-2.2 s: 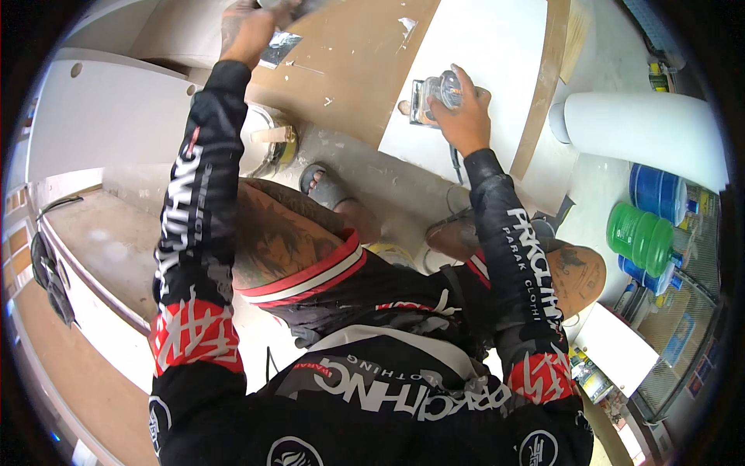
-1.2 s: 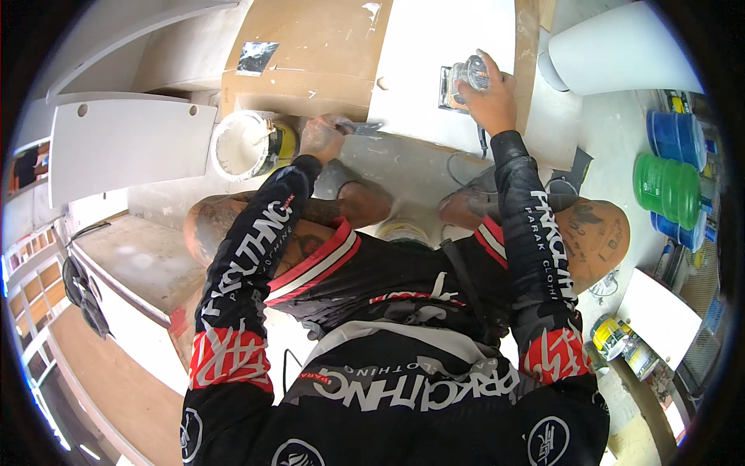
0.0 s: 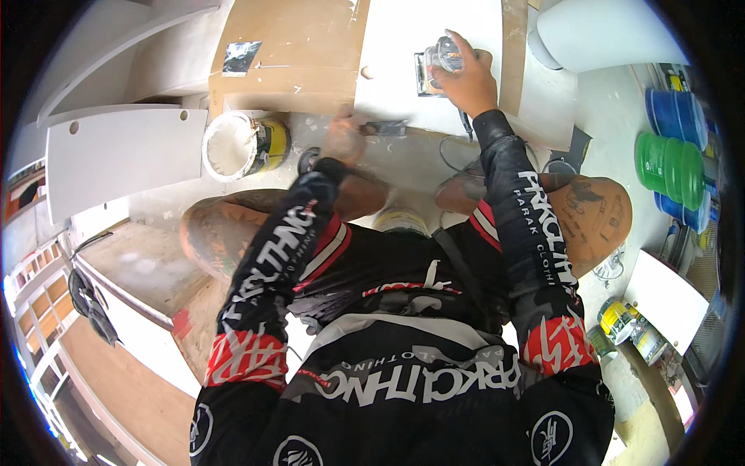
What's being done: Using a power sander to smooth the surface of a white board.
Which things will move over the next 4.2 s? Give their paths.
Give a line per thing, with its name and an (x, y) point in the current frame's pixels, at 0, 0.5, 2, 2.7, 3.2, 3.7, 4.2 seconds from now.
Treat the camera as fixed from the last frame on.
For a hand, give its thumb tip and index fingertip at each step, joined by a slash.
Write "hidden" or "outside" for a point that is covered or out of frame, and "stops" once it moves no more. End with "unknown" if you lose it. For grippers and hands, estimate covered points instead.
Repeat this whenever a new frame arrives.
grey power sander: (439, 68) (445, 65) (476, 65) (476, 67) (470, 67) (461, 62) (449, 67)
wide metal scraper blade: (385, 128) (383, 123) (417, 128) (392, 124) (428, 131) (419, 128) (345, 139)
left hand: (367, 129)/(371, 123) (364, 122)/(367, 119) (400, 127)/(404, 123) (374, 126)/(378, 123) (410, 130)/(414, 128) (402, 131)/(406, 126) (328, 147)/(328, 141)
right hand: (432, 70)/(449, 33) (438, 66)/(458, 31) (472, 63)/(496, 35) (469, 65)/(495, 38) (466, 67)/(490, 38) (456, 59)/(479, 28) (444, 69)/(465, 37)

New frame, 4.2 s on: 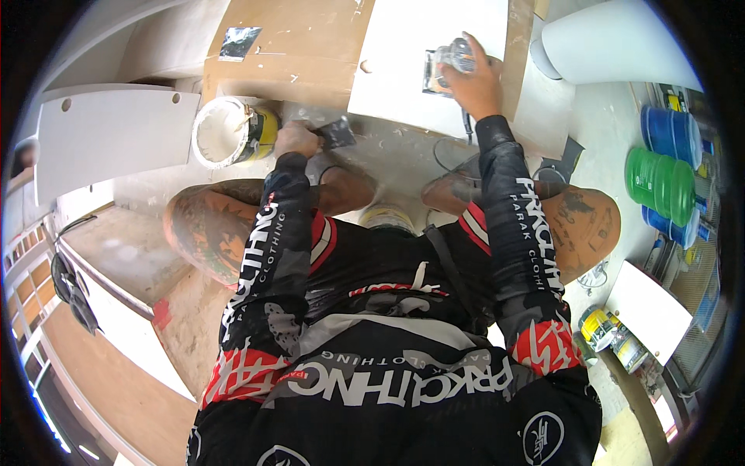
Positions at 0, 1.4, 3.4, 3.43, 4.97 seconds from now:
grey power sander: (447, 66) (469, 55) (379, 23) (376, 25) (360, 83)
wide metal scraper blade: (335, 133) (315, 126) (286, 51) stops
left hand: (317, 139)/(317, 134) (302, 135)/(294, 134) (221, 39)/(219, 40) (218, 42)/(215, 43) (269, 15)/(267, 20)
right hand: (442, 69)/(466, 38) (466, 51)/(491, 27) (371, 18)/outside (368, 22)/outside (395, 86)/(405, 46)

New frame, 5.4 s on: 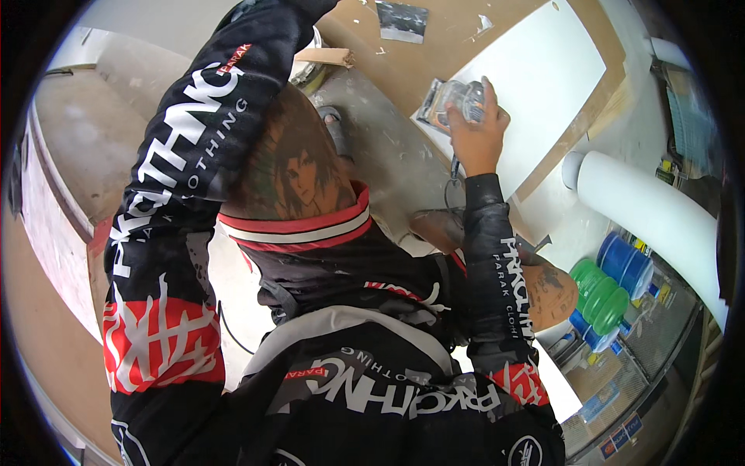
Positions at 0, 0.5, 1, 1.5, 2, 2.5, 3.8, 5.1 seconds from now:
grey power sander: (452, 105) (478, 148) (438, 106) (485, 171) (512, 207) (482, 161) (532, 176) (520, 159)
left hand: outside outside outside outside outside (424, 1)/outside (435, 15)/(427, 2) (423, 13)/(423, 4)
right hand: (453, 110)/(490, 82) (476, 152)/(517, 136) (422, 113)/(462, 86) (472, 176)/(516, 162) (512, 209)/(545, 215) (462, 161)/(506, 146) (527, 172)/(560, 167) (513, 161)/(549, 150)

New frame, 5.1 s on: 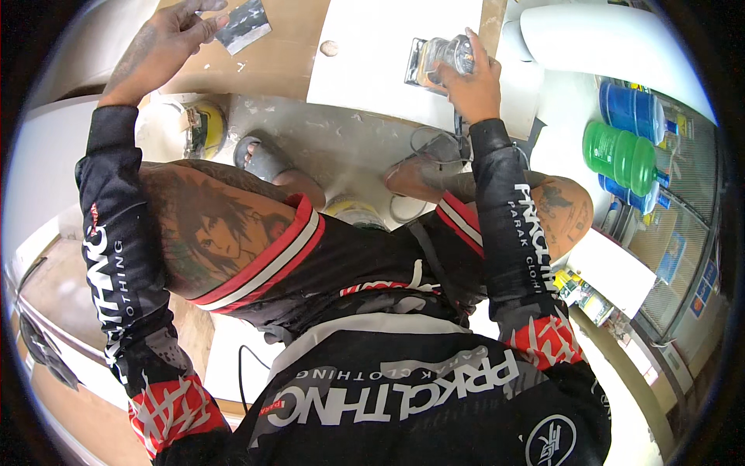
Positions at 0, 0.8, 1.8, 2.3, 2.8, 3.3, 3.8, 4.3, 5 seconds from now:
grey power sander: (439, 62) (381, 37) outside (334, 59) (421, 39) (421, 52) (436, 23) (444, 46) (338, 47)
left hand: (212, 27)/(213, 16) (220, 18)/(219, 9) (200, 31)/(205, 17) (246, 30)/(246, 13) (253, 37)/(245, 20) (347, 80)/(332, 44) (405, 128)/(391, 85) (369, 139)/(353, 92) (381, 163)/(376, 131)
right hand: (432, 68)/(463, 33) (375, 46)/(399, 1) outside (319, 87)/(337, 31) (408, 46)/(440, 9) (410, 60)/(439, 23) (431, 24)/outside (440, 47)/(471, 16) (322, 68)/(335, 15)

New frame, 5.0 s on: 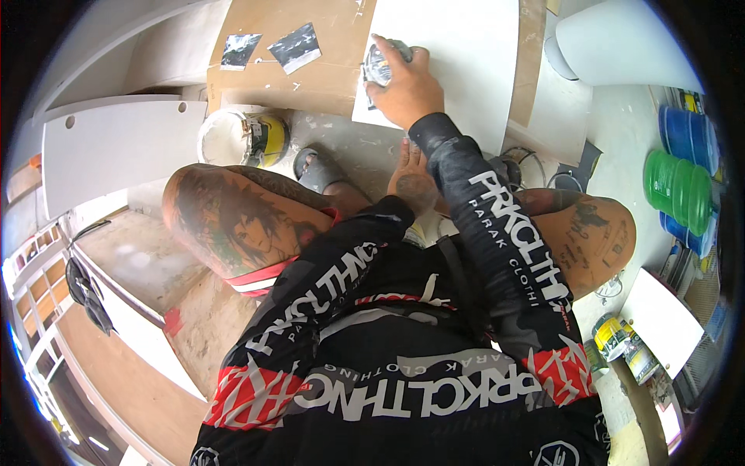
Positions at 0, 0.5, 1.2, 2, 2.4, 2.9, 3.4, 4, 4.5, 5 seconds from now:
grey power sander: (385, 66) (421, 85) (432, 104) (488, 103) (515, 56) outside (514, 10) outside outside outside
left hand: (434, 180)/(434, 150) (442, 181)/(434, 146) (383, 139)/(349, 104) (380, 80)/(361, 55) (385, 60)/(362, 30) (381, 65)/(364, 34) (384, 62)/(365, 33) (382, 67)/(363, 40) (385, 73)/(368, 42) (384, 76)/(369, 45)
right hand: (373, 85)/(380, 38) (413, 99)/(424, 52) (423, 113)/(445, 67) (474, 112)/(506, 77) (511, 59)/(536, 32) outside (512, 11)/outside outside unknown

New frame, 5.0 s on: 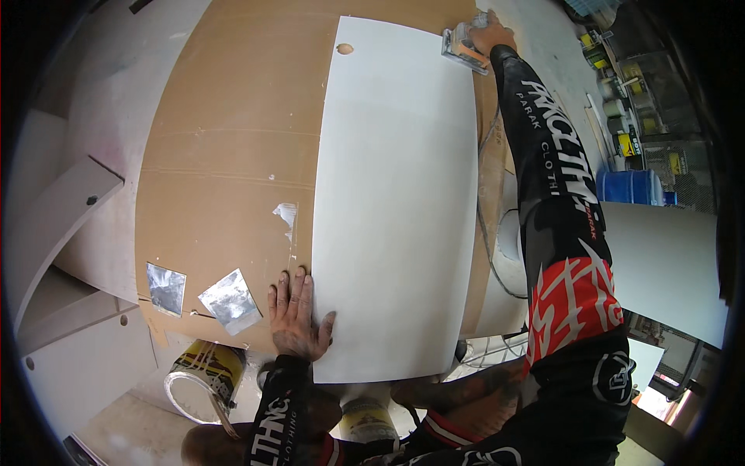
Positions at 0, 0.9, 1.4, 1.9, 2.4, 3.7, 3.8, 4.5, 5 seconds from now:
grey power sander: (468, 43) (447, 186) (445, 98) (452, 34) (435, 25) (426, 217) (428, 205) (414, 35) (380, 14)
right hand: (464, 29)/(487, 11) (460, 197)/(486, 149) (453, 91)/(469, 58) (450, 15)/outside (429, 9)/outside (435, 231)/(460, 184) (438, 218)/(463, 170) (412, 16)/outside outside

